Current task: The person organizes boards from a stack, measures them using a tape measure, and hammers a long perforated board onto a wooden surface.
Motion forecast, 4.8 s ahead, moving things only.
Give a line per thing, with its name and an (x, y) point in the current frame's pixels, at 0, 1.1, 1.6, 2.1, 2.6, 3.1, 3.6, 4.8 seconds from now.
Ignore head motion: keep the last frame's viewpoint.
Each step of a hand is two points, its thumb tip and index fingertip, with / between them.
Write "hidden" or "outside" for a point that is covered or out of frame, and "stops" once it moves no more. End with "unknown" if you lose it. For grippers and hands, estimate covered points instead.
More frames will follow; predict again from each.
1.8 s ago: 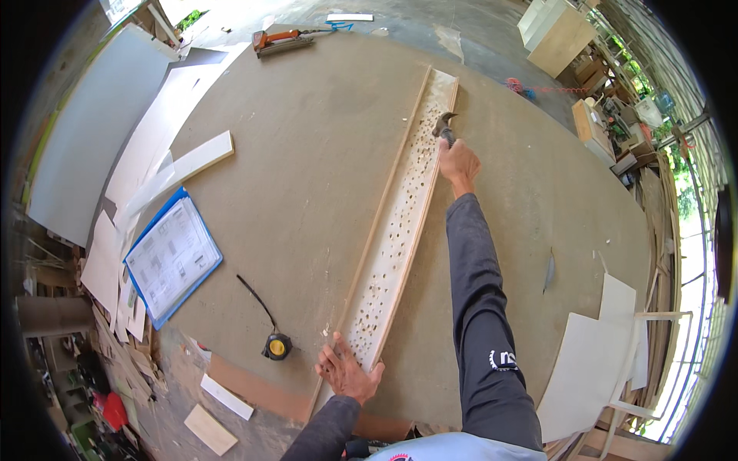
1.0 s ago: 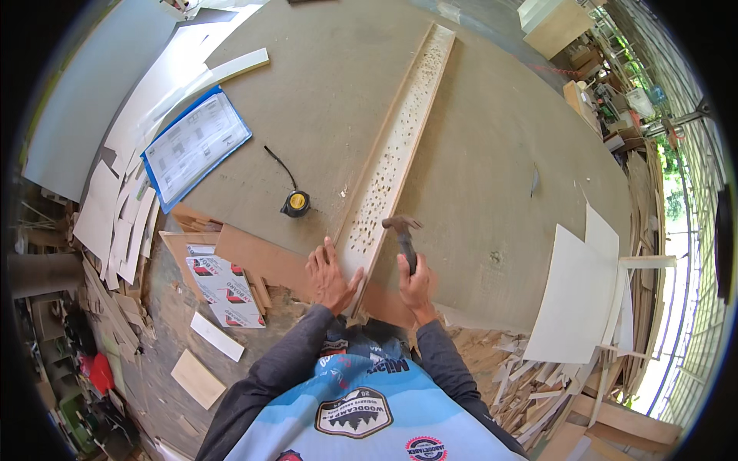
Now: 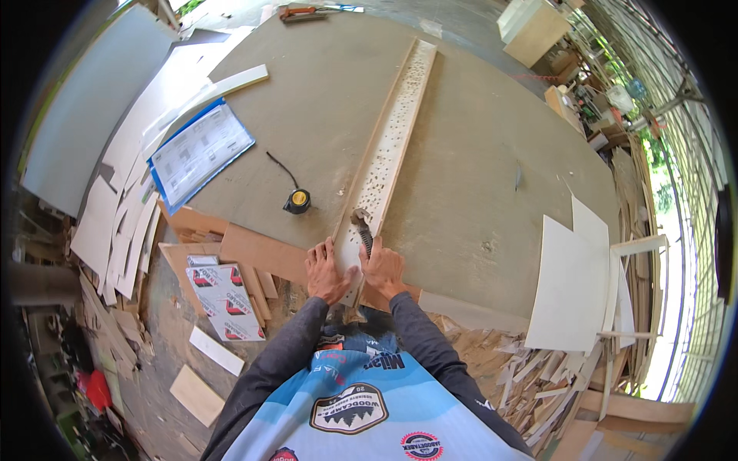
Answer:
claw hammer: (364, 233) (332, 195) stops
black and yellow tape measure: (297, 202) (297, 202) (297, 202) (297, 202) (439, 205) (538, 331) (520, 382) (520, 360)
left hand: (351, 269)/(329, 240) (333, 255)/(321, 238) (305, 241)/(300, 236) (260, 191)/(245, 183) (437, 218)/(432, 202) (539, 329)/(537, 322) (526, 199)/(521, 195) (532, 214)/(528, 201)
right hand: (359, 247)/(374, 244) (507, 315)/(508, 312) (479, 384)/(476, 387) (474, 353)/(473, 354) (511, 312)/(537, 291) (532, 335)/(547, 320) (514, 378)/(514, 378) (519, 362)/(520, 358)

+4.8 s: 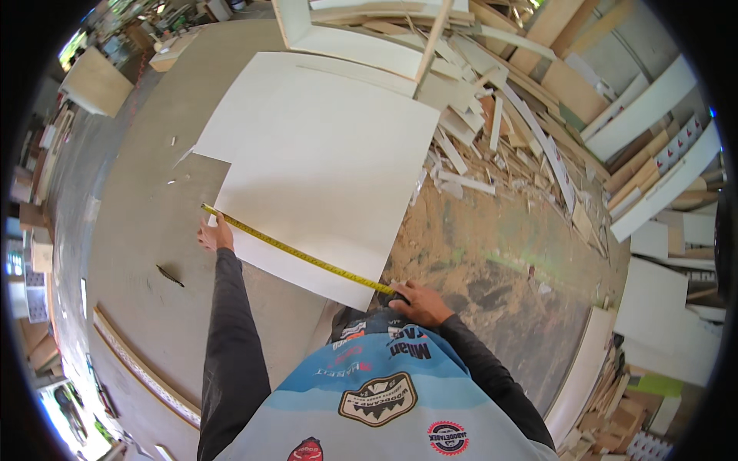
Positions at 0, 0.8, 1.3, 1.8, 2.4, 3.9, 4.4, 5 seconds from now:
black and yellow tape measure: (393, 297) (323, 356) outside outside (232, 457) outside stops
large white-faced plywood panel: (329, 190) (329, 190) (318, 190) (276, 351) (268, 361) (258, 348) stops
left hand: (217, 215)/(204, 220) (300, 357)/(308, 346) outside outside (231, 453)/outside (311, 432)/(292, 443) (335, 397)/(284, 376) (334, 404)/(288, 380)
right hand: (393, 305)/(393, 288) (336, 315)/(329, 296) (386, 224)/(383, 218) (363, 379)/(355, 372) (342, 399)/(337, 392) (371, 275)/(373, 286) (440, 110)/(426, 118) (420, 83)/(413, 86)

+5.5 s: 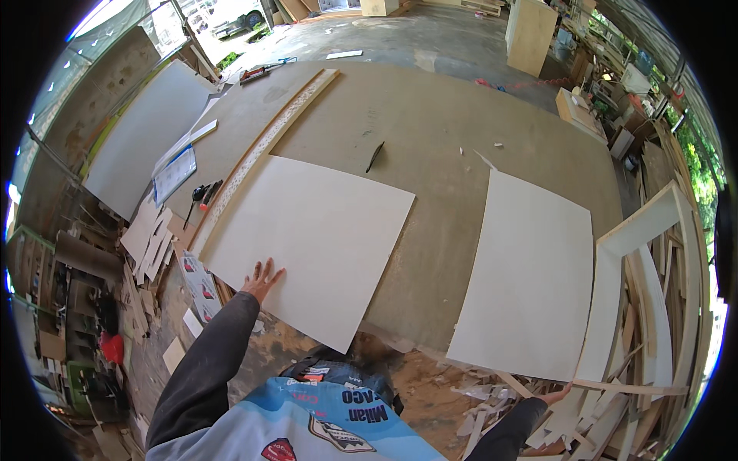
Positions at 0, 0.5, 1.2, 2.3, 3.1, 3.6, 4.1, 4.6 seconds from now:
large white-faced plywood panel: (314, 242) (314, 245) (312, 236) (321, 219) (330, 201) (340, 178) (355, 156) (361, 135)
left hand: (259, 296)/(283, 269) (258, 311)/(285, 271) (252, 304)/(279, 263) (254, 278)/(285, 240) (263, 256)/(295, 217) unknown
right hand: (571, 386)/(569, 381) (375, 363)/(391, 344) (356, 356)/(361, 312) (364, 332)/(368, 287) (375, 305)/(378, 261) (386, 278)/(390, 234) (402, 248)/(404, 207) (412, 219)/(413, 183)

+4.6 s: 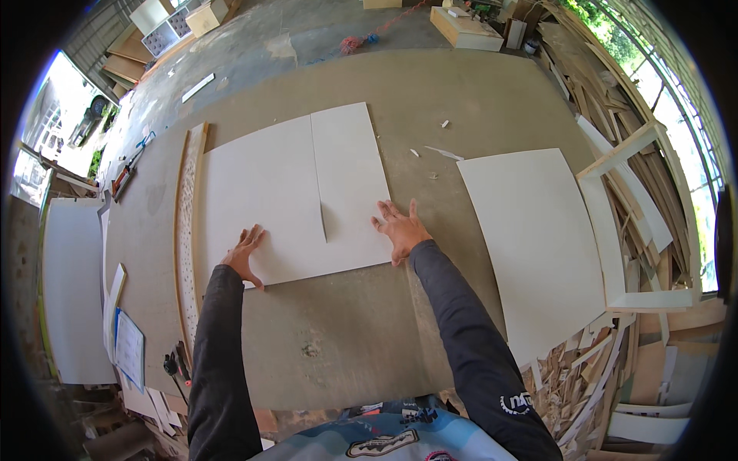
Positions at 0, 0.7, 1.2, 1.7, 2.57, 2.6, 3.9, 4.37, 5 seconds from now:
large white-faced plywood panel: (283, 198) (264, 179) (264, 151) (262, 148) (194, 120) (177, 121) (459, 435) outside outside
narrow white plywood offcut: hidden (351, 161) (408, 221) (430, 256) (452, 284) (452, 287) (509, 286) stops
left hand: (259, 289)/(264, 230) (255, 260)/(262, 204) (249, 220)/(259, 167) (310, 151)/(289, 147) (154, 101)/(153, 91) (143, 100)/(142, 89) outside outside outside
right hand: (399, 261)/(374, 220) (395, 229)/(375, 188) (439, 300)/(447, 269) (421, 344)/(472, 318) (467, 351)/(481, 351) (473, 352)/(485, 353) (583, 300)/(580, 298) (605, 271)/(605, 259) (688, 188)/(692, 180)

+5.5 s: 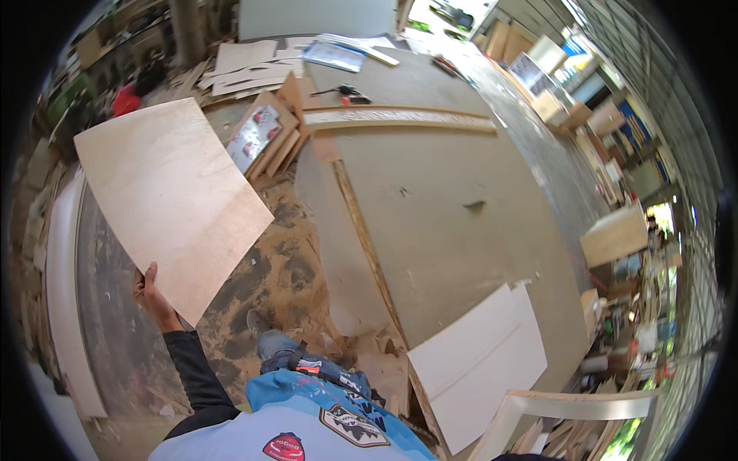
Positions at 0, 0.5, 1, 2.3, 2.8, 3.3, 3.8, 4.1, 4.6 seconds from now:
large white-faced plywood panel: (173, 202) (121, 208) (99, 202) (139, 66) (195, 27) (248, 10) outside (346, 0) (387, 9)
white wooden box frame: (571, 432) (491, 342) (268, 82) (201, 34) (233, 12) outside outside outside (425, 16)
left hand: (153, 264)/(151, 254) (114, 254)/(113, 247) (97, 245)/(99, 245) (122, 82)/(124, 81) (175, 40)/(177, 39) (226, 14)/(229, 14) outside/(295, 0) (324, 1)/(327, 2) (365, 4)/(368, 7)
right hand: (645, 441)/(654, 434) (648, 332)/(655, 307) outside outside outside outside outside outside (441, 2)/(432, 8)

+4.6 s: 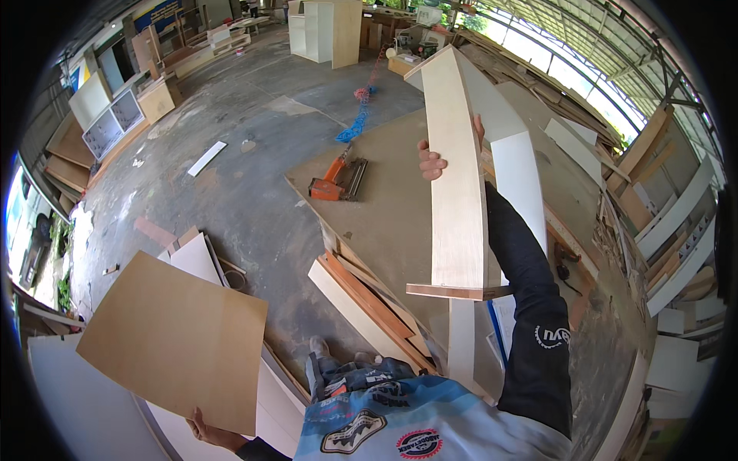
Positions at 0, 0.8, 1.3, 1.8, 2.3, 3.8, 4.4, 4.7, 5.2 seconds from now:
large white-faced plywood panel: (175, 340) (203, 151) (245, 117) (238, 94) (233, 103) (438, 181) stops
white wooden box frame: (479, 173) (450, 197) (437, 202) stops
short white board strip: (461, 343) (461, 343) (461, 343) (461, 332) (463, 325) (439, 309) stops
left hand: (195, 413)/(191, 400) (168, 214)/(169, 211) (203, 172)/(206, 171) (219, 174)/(222, 172) (209, 195)/(212, 192) (370, 163)/(380, 168) (353, 153)/(354, 160) (477, 317)/(479, 321) (482, 432)/(477, 434)
right hand: (482, 117)/(423, 145) (408, 147)/(389, 173) (391, 147)/(399, 164) (444, 324)/(474, 307) (456, 323)/(476, 303) (404, 351)/(414, 349) (396, 405)/(396, 405) (387, 442)/(385, 440) outside

